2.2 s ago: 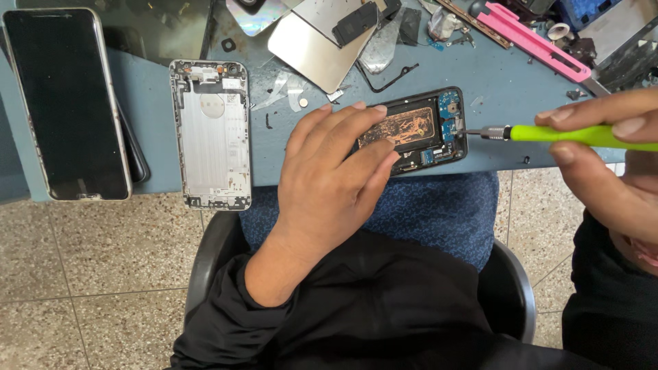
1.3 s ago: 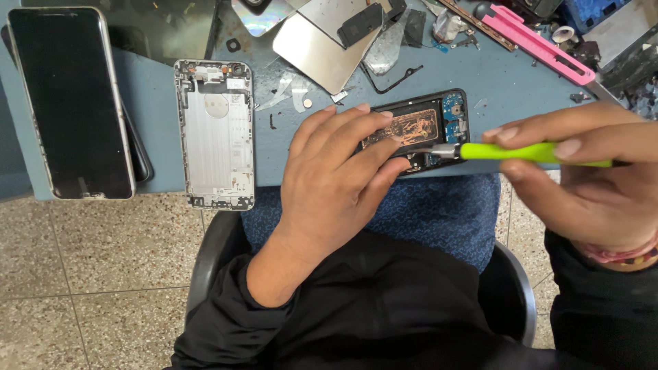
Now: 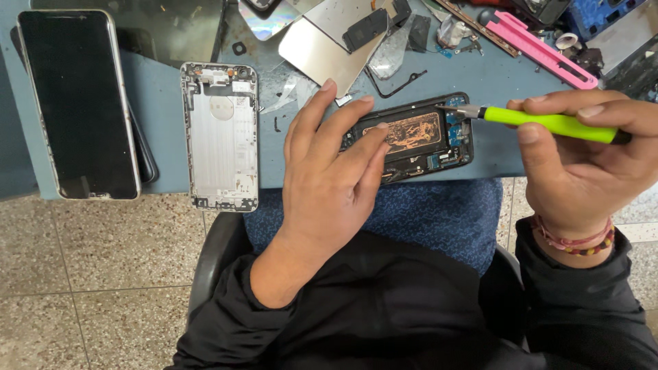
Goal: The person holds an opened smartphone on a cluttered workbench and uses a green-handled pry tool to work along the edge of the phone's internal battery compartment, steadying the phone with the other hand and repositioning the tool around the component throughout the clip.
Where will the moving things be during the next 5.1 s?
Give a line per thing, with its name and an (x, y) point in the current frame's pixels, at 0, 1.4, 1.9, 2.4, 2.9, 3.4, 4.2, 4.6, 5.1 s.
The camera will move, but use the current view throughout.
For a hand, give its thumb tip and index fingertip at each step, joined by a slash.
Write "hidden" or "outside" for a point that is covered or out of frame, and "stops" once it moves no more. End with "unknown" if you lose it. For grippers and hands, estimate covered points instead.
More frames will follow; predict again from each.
green-handled screwdriver: (537, 121) (443, 181) (435, 183) (445, 176) (534, 165) (535, 163) (526, 168) (522, 169) (499, 185)
opened black smartphone with copper plate: (401, 140) (331, 158) (332, 161) (332, 157) (348, 155) (350, 145) (347, 143) (346, 144) (340, 151)
left hand: (383, 148)/(381, 130) (333, 187)/(326, 177) (333, 189)/(327, 181) (338, 187)/(325, 164) (352, 190)/(337, 165) (356, 179)/(341, 153) (353, 179)/(338, 152) (351, 179)/(335, 152) (346, 187)/(331, 158)
right hand: (523, 129)/(575, 120) (443, 181)/(502, 162) (434, 183)/(484, 169) (450, 177)/(496, 165) (542, 173)/(550, 154) (533, 171)/(585, 143) (517, 178)/(567, 144) (511, 181)/(563, 148) (512, 206)/(526, 167)

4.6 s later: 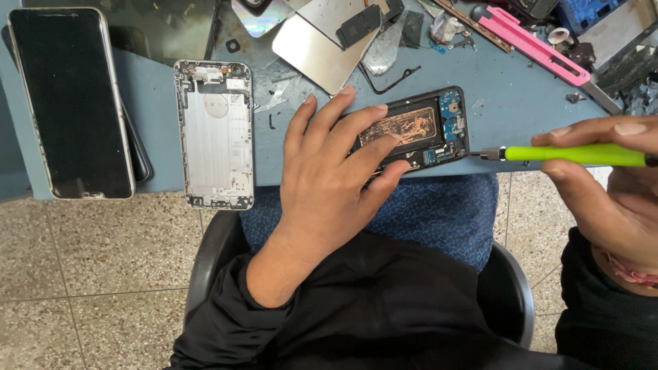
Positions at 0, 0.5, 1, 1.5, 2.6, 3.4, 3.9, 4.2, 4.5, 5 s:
green-handled screwdriver: (563, 154) (542, 169) (552, 175) (579, 162) (606, 152) (559, 175) (552, 185) (537, 192) (475, 199) (508, 196)
opened black smartphone with copper plate: (398, 134) (393, 140) (399, 144) (403, 137) (399, 154) (389, 171) (389, 177) (388, 176) (389, 174) (405, 175)
left hand: (401, 166)/(389, 141) (397, 174)/(386, 147) (403, 180)/(391, 151) (406, 177)/(393, 146) (405, 185)/(374, 106) (343, 176)/(299, 109) (340, 177)/(321, 124) (304, 169)/(284, 101) (279, 160)/(254, 87) (302, 161)/(278, 88)
right hand: (550, 166)/(606, 133) (551, 190)/(573, 151) (551, 199)/(552, 187) (550, 191)/(562, 176) (578, 166)/(622, 112) (538, 180)/(618, 130) (532, 191)/(604, 147) (516, 214)/(546, 196) (493, 233)/(497, 225) (504, 226)/(527, 188)

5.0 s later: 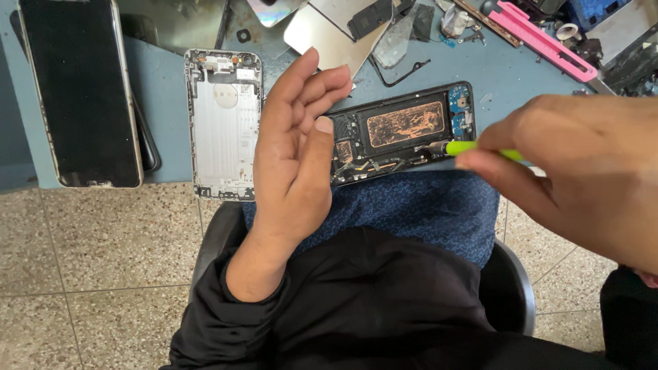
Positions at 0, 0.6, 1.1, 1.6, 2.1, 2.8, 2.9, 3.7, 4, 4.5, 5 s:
green-handled screwdriver: (471, 149) (449, 143) (438, 156) (426, 153) (446, 151) (454, 152) (444, 153) (451, 155) (442, 156) (508, 146) (578, 144)
opened black smartphone with copper plate: (398, 133) (388, 128) (383, 140) (381, 138) (384, 138) (388, 140) (388, 139) (390, 142) (390, 141) (394, 141) (401, 144)
left hand: (323, 124)/(309, 68) (327, 122)/(320, 77) (342, 141)/(346, 106) (341, 141)/(345, 108) (345, 139)/(349, 108) (355, 144)/(358, 112) (355, 143)/(358, 111) (358, 147)/(361, 119) (358, 147)/(361, 116) (367, 152)/(368, 119) (407, 190)/(394, 134)
right hand: (467, 170)/(484, 144) (463, 181)/(467, 133) (455, 193)/(460, 161) (461, 188)/(443, 158) (455, 183)/(451, 139) (463, 181)/(462, 136) (476, 180)/(463, 151) (464, 185)/(471, 153) (465, 185)/(459, 155) (511, 184)/(519, 164) (571, 162)/(596, 125)

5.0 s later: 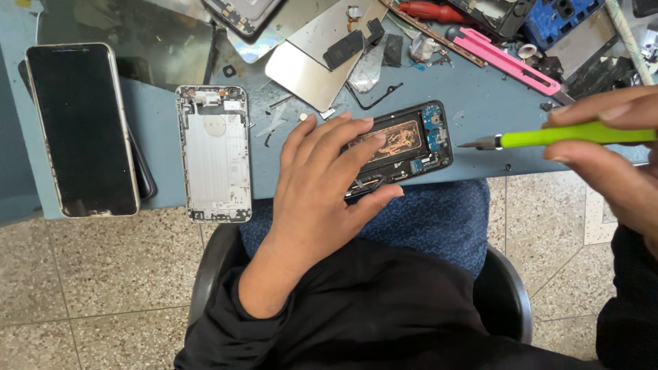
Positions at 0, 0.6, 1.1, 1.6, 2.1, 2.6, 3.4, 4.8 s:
green-handled screwdriver: (560, 137) (532, 135) (526, 135) (524, 134) (491, 139) (507, 138) (499, 141) (483, 144)
left hand: (396, 191)/(379, 138) (394, 193)/(381, 136) (393, 191)/(380, 136) (395, 190)/(383, 134) (392, 192)/(379, 139) (392, 192)/(380, 140) (389, 196)/(377, 145) (378, 198)/(363, 145)
right hand: (555, 155)/(575, 118) (524, 161)/(549, 119) (522, 157)/(551, 119) (518, 155)/(541, 120) (520, 162)/(511, 132) (503, 167)/(504, 129) (487, 166)/(493, 134) (471, 166)/(481, 134)

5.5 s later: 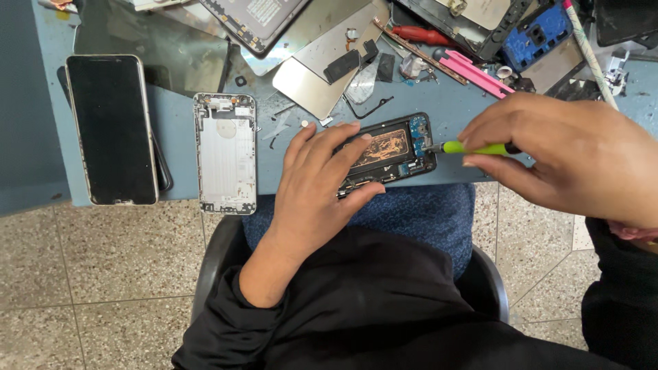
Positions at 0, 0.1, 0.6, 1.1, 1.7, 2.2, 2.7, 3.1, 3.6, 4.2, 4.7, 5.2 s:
green-handled screwdriver: (475, 148) (474, 145) (458, 150) (481, 153) (489, 155) (488, 154) (487, 153) (495, 151) (499, 133) (404, 173) (398, 172) (392, 175)
left hand: (379, 191)/(364, 139) (379, 191)/(363, 140) (379, 195)/(365, 145) (381, 196)/(367, 146) (381, 197)/(367, 147) (383, 196)/(368, 148) (383, 194)/(370, 146) (379, 198)/(361, 135) (359, 206)/(334, 144) (361, 202)/(333, 141) stops
right hand: (470, 175)/(477, 141) (468, 174)/(483, 142) (469, 177)/(480, 150) (471, 181)/(487, 150) (464, 180)/(497, 143) (472, 172)/(507, 134) (472, 174)/(506, 136) (476, 169)/(509, 130) (481, 144)/(511, 112) (390, 184)/(404, 152) (382, 183)/(395, 152) (371, 190)/(400, 159)

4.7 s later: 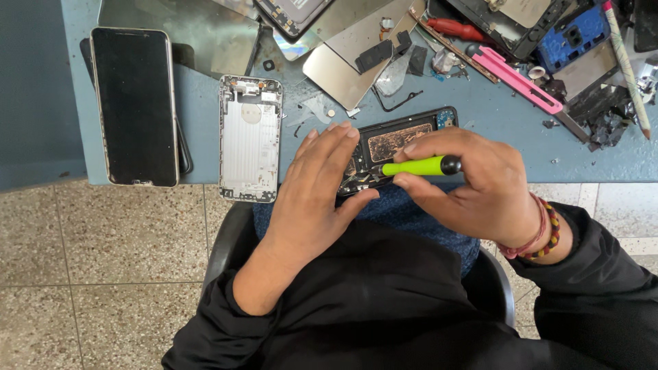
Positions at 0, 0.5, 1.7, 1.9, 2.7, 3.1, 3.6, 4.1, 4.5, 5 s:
green-handled screwdriver: (416, 168) (410, 170) (384, 175) (393, 177) (413, 167) (400, 168) (406, 172) (390, 171) (393, 171) (407, 166)
right hand: (399, 178)/(415, 147) (387, 185)/(419, 155) (415, 209)/(417, 181) (438, 200)/(417, 185) (418, 201)/(421, 175) (417, 192)/(417, 166) (439, 188)/(429, 176) (423, 189)/(428, 166) (442, 190)/(432, 177) (447, 193)/(436, 179)

